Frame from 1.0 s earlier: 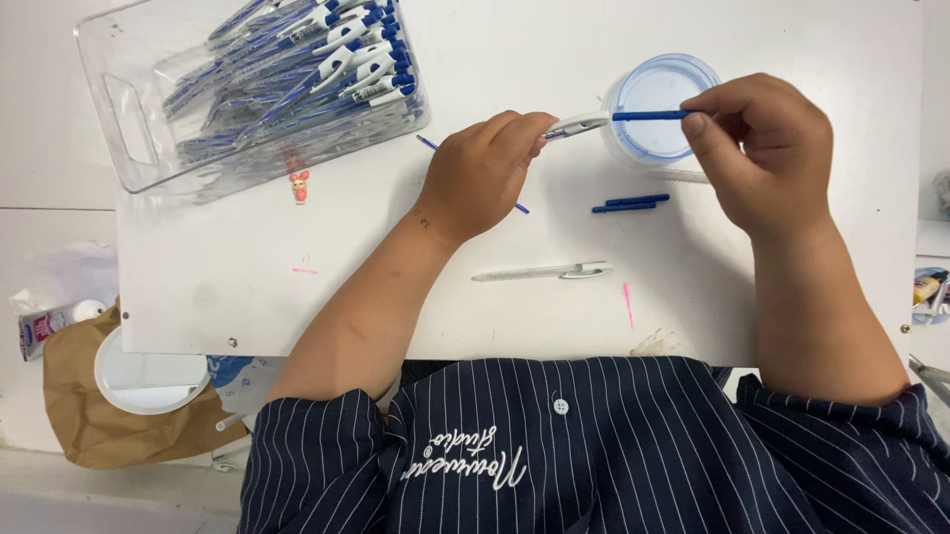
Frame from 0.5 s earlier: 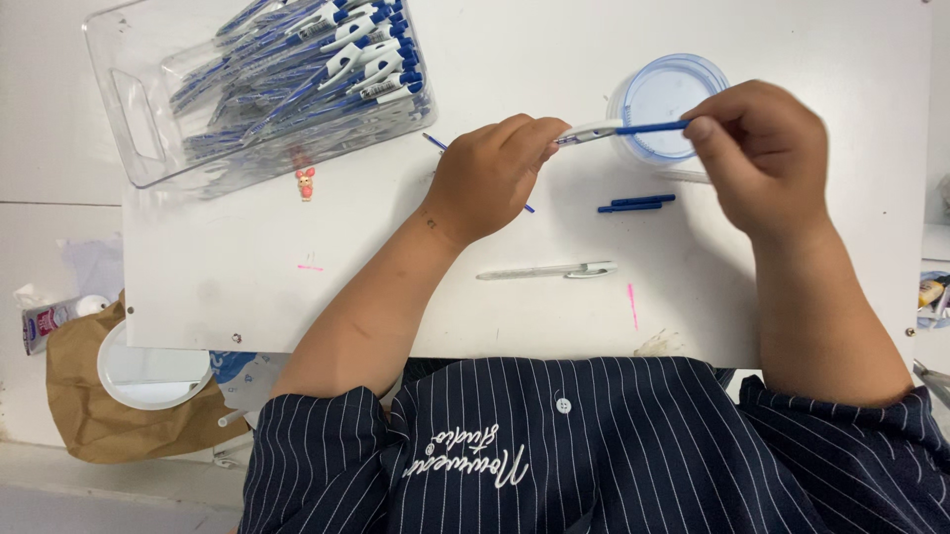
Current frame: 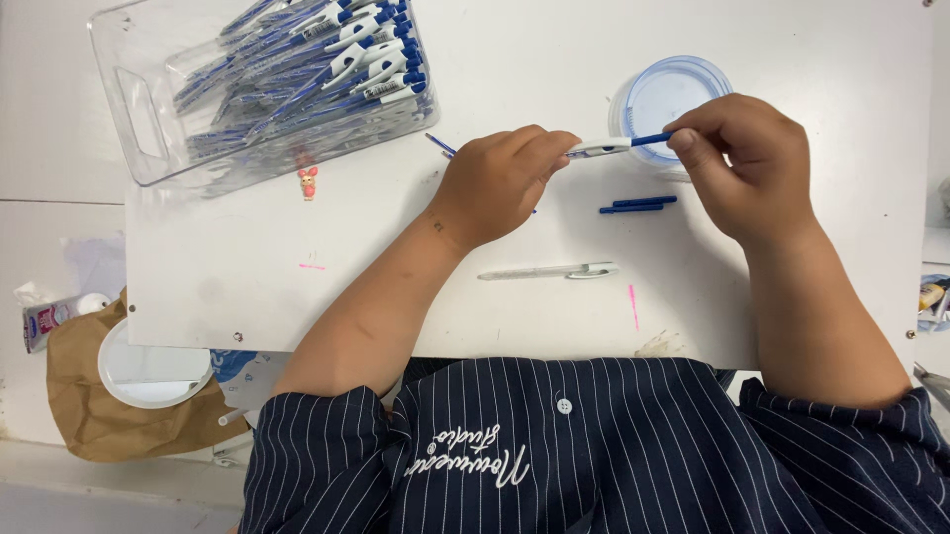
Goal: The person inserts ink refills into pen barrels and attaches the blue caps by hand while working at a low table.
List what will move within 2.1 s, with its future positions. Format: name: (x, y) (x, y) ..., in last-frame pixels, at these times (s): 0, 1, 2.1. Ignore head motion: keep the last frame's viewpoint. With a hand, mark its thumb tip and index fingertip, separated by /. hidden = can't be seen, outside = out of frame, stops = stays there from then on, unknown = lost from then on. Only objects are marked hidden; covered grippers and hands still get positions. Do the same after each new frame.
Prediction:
clear pen barrel with white clip: (591, 148) (600, 173) hidden
left hand: (555, 158)/(570, 150) (581, 172)/(588, 167) (490, 111)/(508, 114)
right hand: (678, 130)/(674, 139) (653, 132)/(645, 204) (732, 87)/(728, 96)

